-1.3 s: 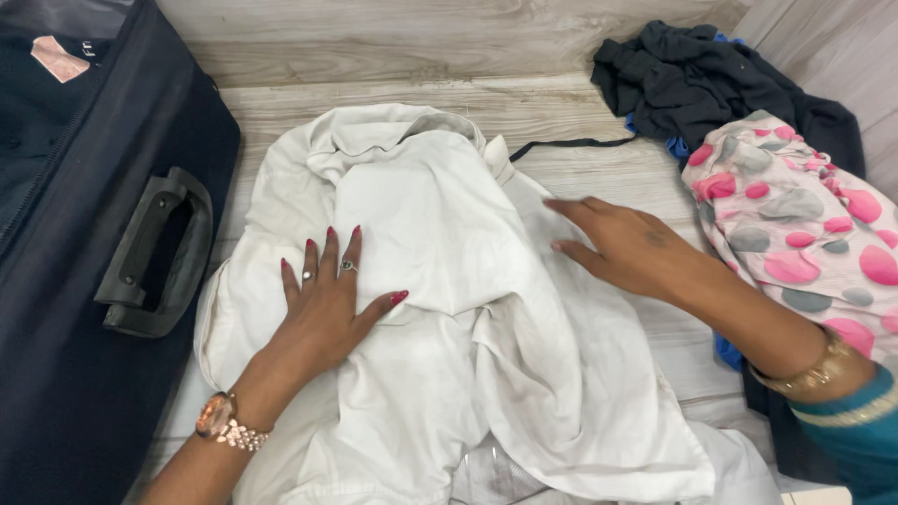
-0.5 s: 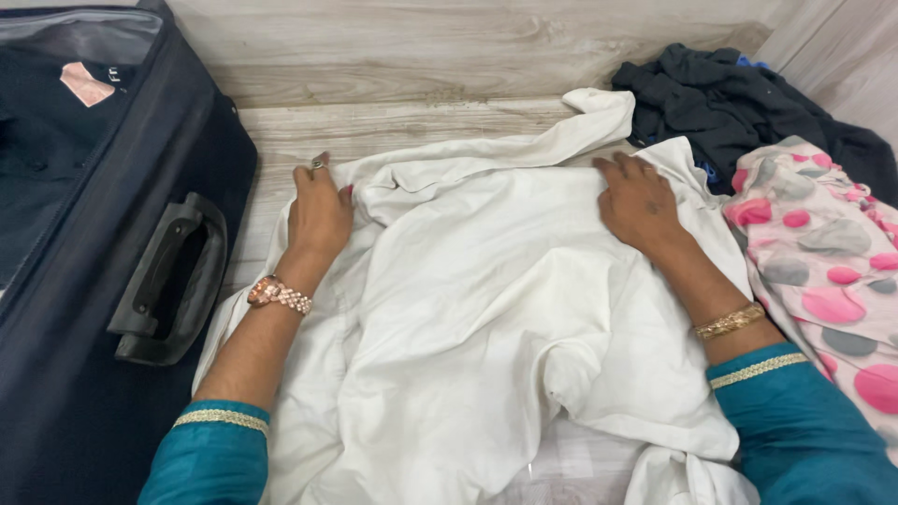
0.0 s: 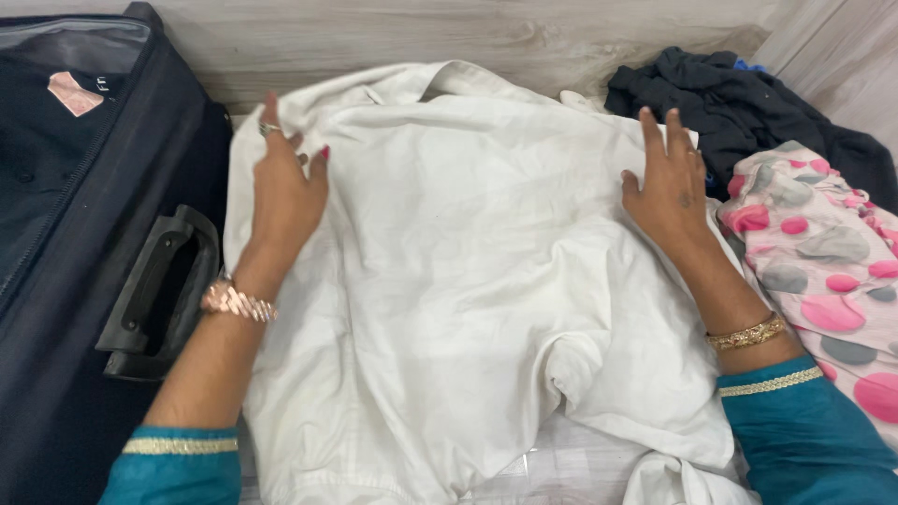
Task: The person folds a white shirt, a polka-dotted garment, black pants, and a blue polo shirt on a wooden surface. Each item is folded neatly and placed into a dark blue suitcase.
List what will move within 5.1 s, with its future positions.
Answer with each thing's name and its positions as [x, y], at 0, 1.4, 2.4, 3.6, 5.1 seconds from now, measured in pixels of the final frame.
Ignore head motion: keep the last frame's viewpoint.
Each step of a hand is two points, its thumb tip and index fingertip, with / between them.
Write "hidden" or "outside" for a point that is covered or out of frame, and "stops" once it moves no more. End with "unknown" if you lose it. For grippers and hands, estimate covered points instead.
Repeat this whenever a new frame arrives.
white long-sleeved shirt: [470, 281] [474, 316] [479, 285] [455, 277] [522, 306]
left hand: [315, 152]/[267, 95] outside/[276, 464] [296, 313]/[243, 259] [364, 375]/[402, 298] [370, 254]/[351, 210]
right hand: [624, 170]/[644, 112] [784, 427]/[762, 422] outside [732, 282]/[712, 242] [818, 169]/[830, 144]

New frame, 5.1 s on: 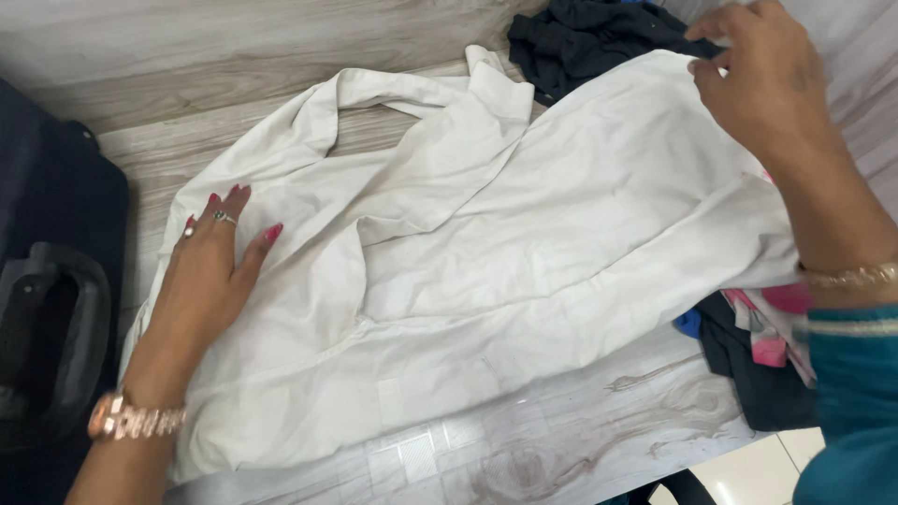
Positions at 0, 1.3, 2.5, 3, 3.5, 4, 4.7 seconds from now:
white long-sleeved shirt: [449, 267] [475, 260] [469, 257] [455, 263] [447, 272] [448, 278] [457, 279]
left hand: [274, 242]/[243, 197] [351, 454]/[335, 376] [105, 384]/[83, 391] [200, 456]/[168, 359] outside/[177, 420] [326, 426]/[267, 357] [193, 401]/[159, 376]
right hand: [709, 78]/[716, 50] [842, 225]/[869, 220] [793, 212]/[782, 215] [626, 383]/[585, 324] [661, 337]/[595, 298] [693, 355]/[647, 314] [787, 217]/[796, 161]

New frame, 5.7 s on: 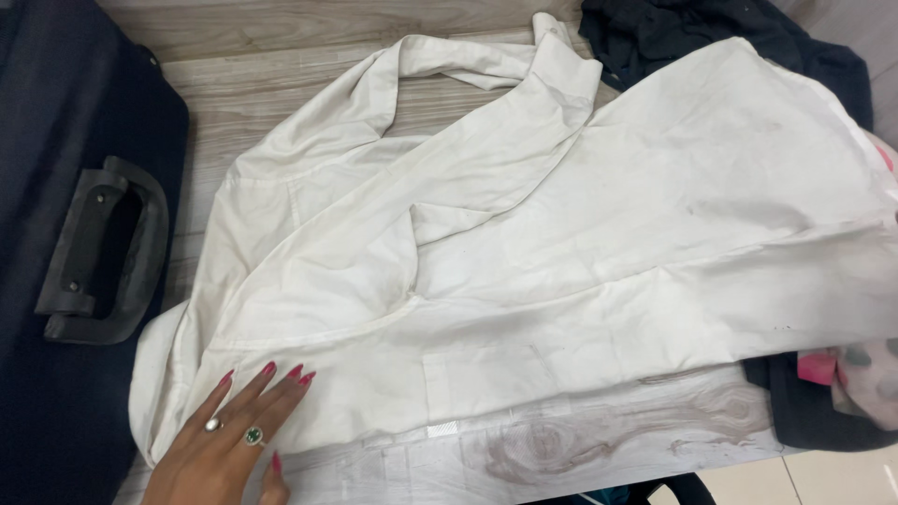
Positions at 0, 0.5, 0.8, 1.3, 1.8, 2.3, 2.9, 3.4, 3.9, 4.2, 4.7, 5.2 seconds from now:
white long-sleeved shirt: [491, 260] [490, 263] [479, 269] [479, 260] [496, 257] [494, 260] [496, 260] [505, 273] [503, 261] [501, 250] [498, 259] [513, 244]
left hand: [270, 451]/[298, 375] [344, 386]/[318, 315] [316, 373]/[294, 316] [246, 354]/[223, 326] [266, 423]/[260, 404] [232, 423]/[239, 392] [305, 440]/[310, 396] [314, 392]/[285, 313] [455, 245]/[443, 175] [360, 177]/[333, 128] [386, 59]/[345, 3] outside
right hand: [818, 265]/[782, 195] [535, 74]/[495, 69] [551, 62]/[544, 40] [754, 146]/[777, 117] [834, 327]/[854, 308] [830, 329]/[854, 300] [728, 297]/[743, 242] [754, 288]/[802, 234] [611, 181]/[601, 132] [763, 62]/[780, 31] [713, 75]/[701, 63] [708, 67]/[719, 58]

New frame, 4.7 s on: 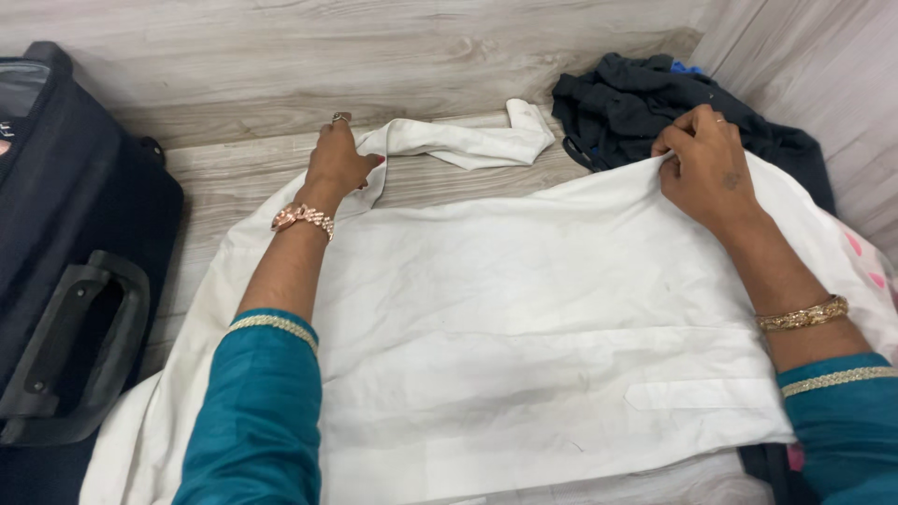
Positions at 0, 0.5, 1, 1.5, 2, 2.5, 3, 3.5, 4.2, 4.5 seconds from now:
white long-sleeved shirt: [491, 337] [502, 325] [490, 380] [474, 399] [492, 380] [501, 373] [509, 376] [494, 372] [494, 346] [498, 354]
left hand: [383, 162]/[349, 119] [252, 72]/[248, 45] [238, 429]/[170, 391] [10, 481]/[23, 456] [240, 290]/[210, 271] [227, 314]/[220, 291] [214, 470]/[218, 442] [276, 305]/[265, 275] [285, 265]/[270, 247] [355, 361]/[322, 337]
right hand: [672, 167]/[659, 157] [666, 161]/[674, 154] [675, 247]/[667, 216] [689, 268]/[678, 246] [684, 232]/[665, 218] [780, 274]/[768, 250] [805, 237]/[811, 229] [761, 223]/[757, 199] [734, 165]/[740, 151] [695, 254]/[681, 229]

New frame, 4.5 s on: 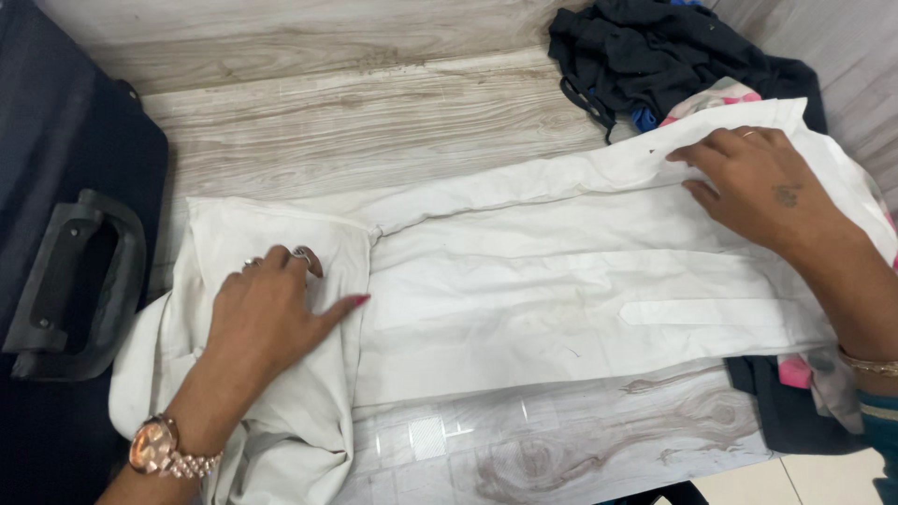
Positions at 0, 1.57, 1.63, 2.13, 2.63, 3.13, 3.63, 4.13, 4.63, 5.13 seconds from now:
white long-sleeved shirt: [491, 288] [495, 274] [490, 269] [477, 280] [468, 278] [479, 280] [474, 276] [486, 276] [484, 271] [491, 261]
left hand: [345, 296]/[308, 273] [310, 235]/[288, 185] [308, 247]/[280, 192] [212, 443]/[159, 382] outside/[357, 487] [311, 307]/[301, 274] [283, 235]/[277, 240] [291, 226]/[283, 229] [274, 227]/[258, 226] [275, 197]/[255, 190]
right hand: [693, 186]/[681, 159] [706, 171]/[697, 155] [708, 183]/[702, 168] [498, 267]/[485, 257] [376, 464]/[339, 413] [671, 230]/[615, 196] [635, 198]/[631, 176] [734, 191]/[725, 188] [651, 210]/[657, 174] [735, 152]/[736, 109]

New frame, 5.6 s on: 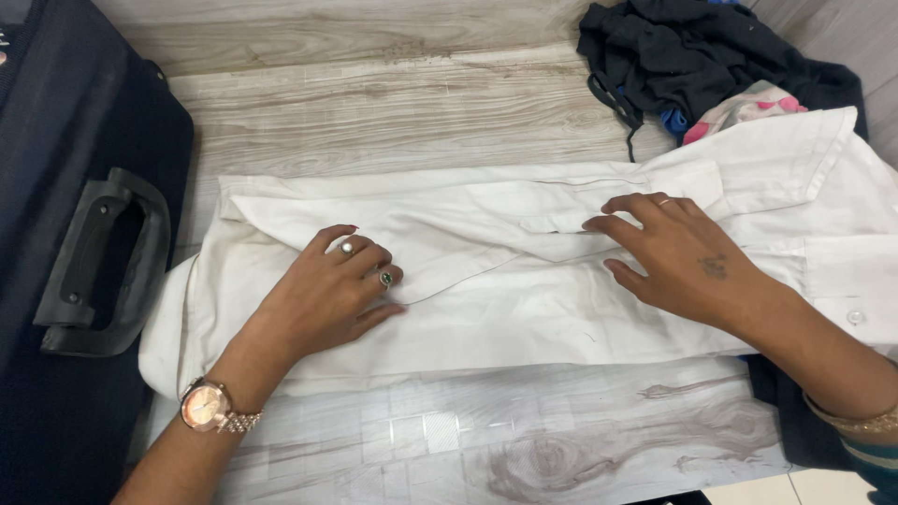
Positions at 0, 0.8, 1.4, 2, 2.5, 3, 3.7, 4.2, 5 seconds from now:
white long-sleeved shirt: [505, 274] [500, 269] [494, 270] [497, 270] [509, 274] [530, 272] [436, 278] [442, 287] [405, 301]
left hand: [397, 299]/[388, 273] [290, 209]/[277, 207] [311, 200]/[300, 181] [480, 178]/[475, 160] [748, 147]/[760, 100] [787, 110]/[808, 84] [515, 176]/[497, 168] [514, 178]/[498, 150] [533, 311]/[483, 224]
right hand: [619, 258]/[598, 219] [693, 187]/[703, 158] [805, 188]/[808, 149] [886, 280]/outside [841, 315]/outside [838, 281]/outside [595, 308]/[603, 263] [646, 258]/[675, 206] [639, 245]/[659, 216]

